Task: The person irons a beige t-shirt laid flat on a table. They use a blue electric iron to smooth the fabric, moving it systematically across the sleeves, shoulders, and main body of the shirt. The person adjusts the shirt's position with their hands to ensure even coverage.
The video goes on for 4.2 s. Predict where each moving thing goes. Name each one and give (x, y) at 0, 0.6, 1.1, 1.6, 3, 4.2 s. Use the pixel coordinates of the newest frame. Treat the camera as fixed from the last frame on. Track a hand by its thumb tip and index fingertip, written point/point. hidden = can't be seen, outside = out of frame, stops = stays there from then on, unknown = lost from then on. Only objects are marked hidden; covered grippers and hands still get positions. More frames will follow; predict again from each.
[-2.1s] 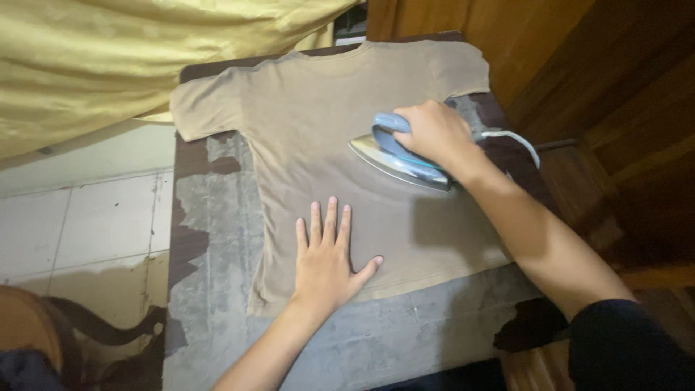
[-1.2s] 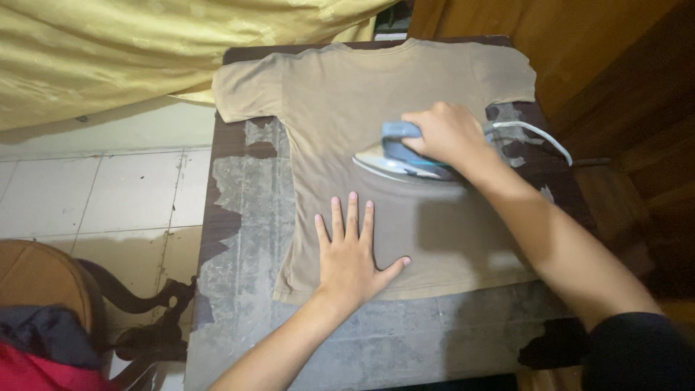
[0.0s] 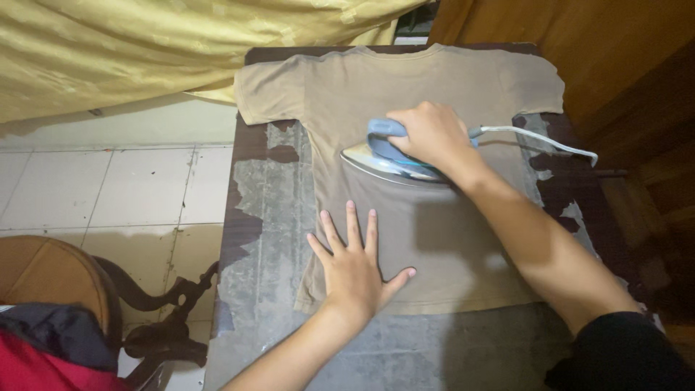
blue electric iron: (404, 154) (384, 159) (372, 155) (402, 157) (461, 168) (488, 189)
left hand: (412, 272)/(371, 209) (414, 276)/(373, 212) (402, 263)/(360, 211) (374, 229)/(328, 180) (387, 247)/(350, 194) (403, 262)/(377, 199)
right hand: (390, 139)/(393, 133) (368, 146)/(369, 138) (356, 141)/(360, 135) (388, 142)/(392, 135) (449, 150)/(456, 147) (486, 156)/(495, 157)

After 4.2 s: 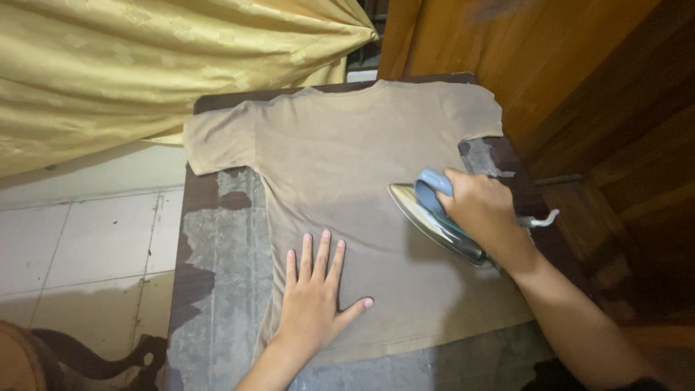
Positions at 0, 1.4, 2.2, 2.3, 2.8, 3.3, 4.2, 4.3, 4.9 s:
blue electric iron: (445, 217) (467, 222) (473, 263) (462, 246) (440, 239) (417, 229) (399, 254) (393, 243) (380, 237)
left hand: (370, 301)/(337, 239) (371, 297)/(338, 238) (370, 297)/(335, 239) (369, 297)/(334, 239) (369, 299)/(329, 240) (369, 298)/(324, 240) (329, 336)/(300, 245) (326, 341)/(298, 244) (287, 356)/(291, 249)
right hand: (439, 186)/(448, 185) (457, 204)/(462, 200) (456, 245)/(464, 242) (449, 230)/(457, 227) (425, 224)/(434, 220) (400, 214)/(410, 210) (387, 239)/(390, 231) (384, 227)/(385, 220) (368, 221)/(368, 214)

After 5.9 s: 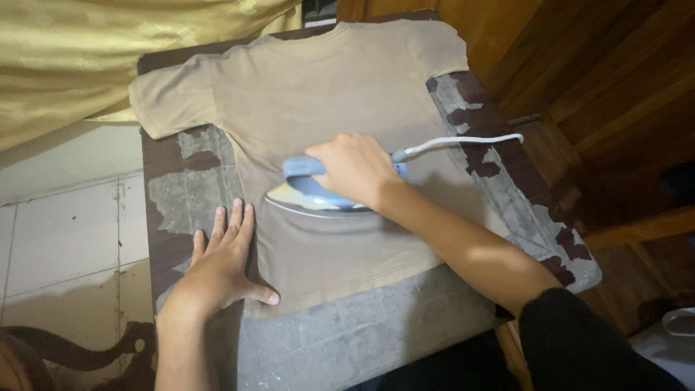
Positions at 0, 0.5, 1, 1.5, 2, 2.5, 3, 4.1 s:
blue electric iron: (331, 188) (321, 198) (319, 201) (318, 205) (334, 208) (342, 214) (332, 219) (331, 241)
right hand: (316, 175)/(316, 169) (304, 188)/(304, 179) (299, 196)/(299, 186) (301, 201)/(301, 193) (322, 204)/(322, 196) (330, 208)/(332, 200) (317, 215)/(318, 203) (313, 236)/(319, 226)

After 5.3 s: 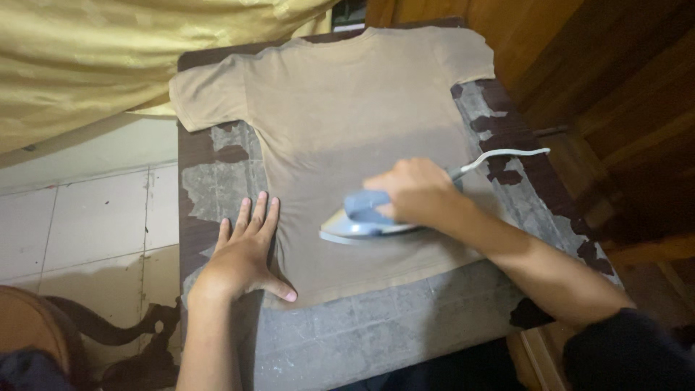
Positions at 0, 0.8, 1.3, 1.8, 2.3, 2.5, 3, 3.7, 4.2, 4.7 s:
blue electric iron: (387, 214) (406, 217) (428, 195) (436, 188) (445, 204) (445, 197) (452, 187) (464, 183) (470, 180) (457, 164)
left hand: (283, 310)/(273, 198) (327, 227)/(327, 189) (341, 232)/(328, 187) (347, 232)/(327, 188) (350, 233)/(329, 187) (352, 232)/(333, 187) (369, 242)/(353, 191) stops
right hand: (371, 205)/(376, 200) (396, 214)/(395, 203) (416, 188)/(420, 179) (412, 180)/(434, 173) (429, 200)/(438, 189) (429, 194)/(440, 180) (435, 181)/(451, 181) (453, 173)/(461, 163) (449, 159)/(475, 148) (443, 130)/(468, 122)

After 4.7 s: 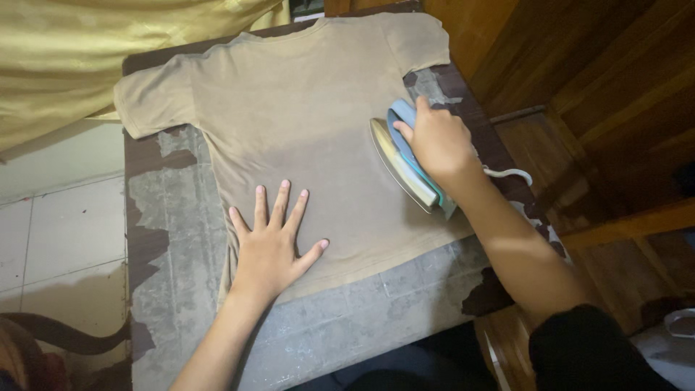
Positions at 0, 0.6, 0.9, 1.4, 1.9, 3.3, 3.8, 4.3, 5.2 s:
blue electric iron: (413, 160) (413, 163) (403, 143) (427, 178) (389, 106) (344, 148) (334, 152) (314, 149) (286, 137)
left hand: (326, 244)/(303, 192) (327, 249)/(303, 195) (327, 248)/(303, 195) (326, 250)/(303, 196) (305, 233)/(271, 181) (265, 219)/(225, 183) stops
right hand: (395, 126)/(422, 116) (396, 122)/(421, 115) (388, 108)/(412, 99) (408, 145)/(420, 134) (366, 77)/(377, 63) (324, 134)/(334, 127) (312, 142)/(324, 134) (290, 138)/(303, 132) (262, 121)/(270, 114)

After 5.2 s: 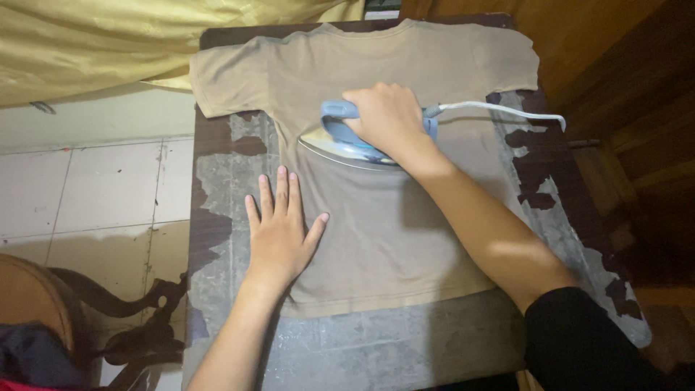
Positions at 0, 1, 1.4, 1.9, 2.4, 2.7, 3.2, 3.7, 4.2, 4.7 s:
blue electric iron: (365, 138) (337, 129) (333, 127) (332, 118) (337, 116) (348, 129) (355, 139) (347, 146) (375, 164) (499, 109)
left hand: (325, 217)/(289, 175) (328, 219)/(288, 178) (328, 222)/(286, 180) (329, 222)/(287, 180) (304, 215)/(286, 183) (291, 201)/(285, 181) (283, 184)/(279, 137) (292, 209)/(278, 139) (292, 208)/(280, 137) (286, 207)/(274, 139)
right hand: (344, 118)/(353, 111) (312, 104)/(321, 98) (311, 105)/(315, 100) (305, 97)/(317, 93) (315, 94)/(328, 94) (326, 110)/(339, 108) (337, 121)/(347, 116) (326, 124)/(335, 123) (358, 152)/(369, 147) (531, 89)/(529, 80)

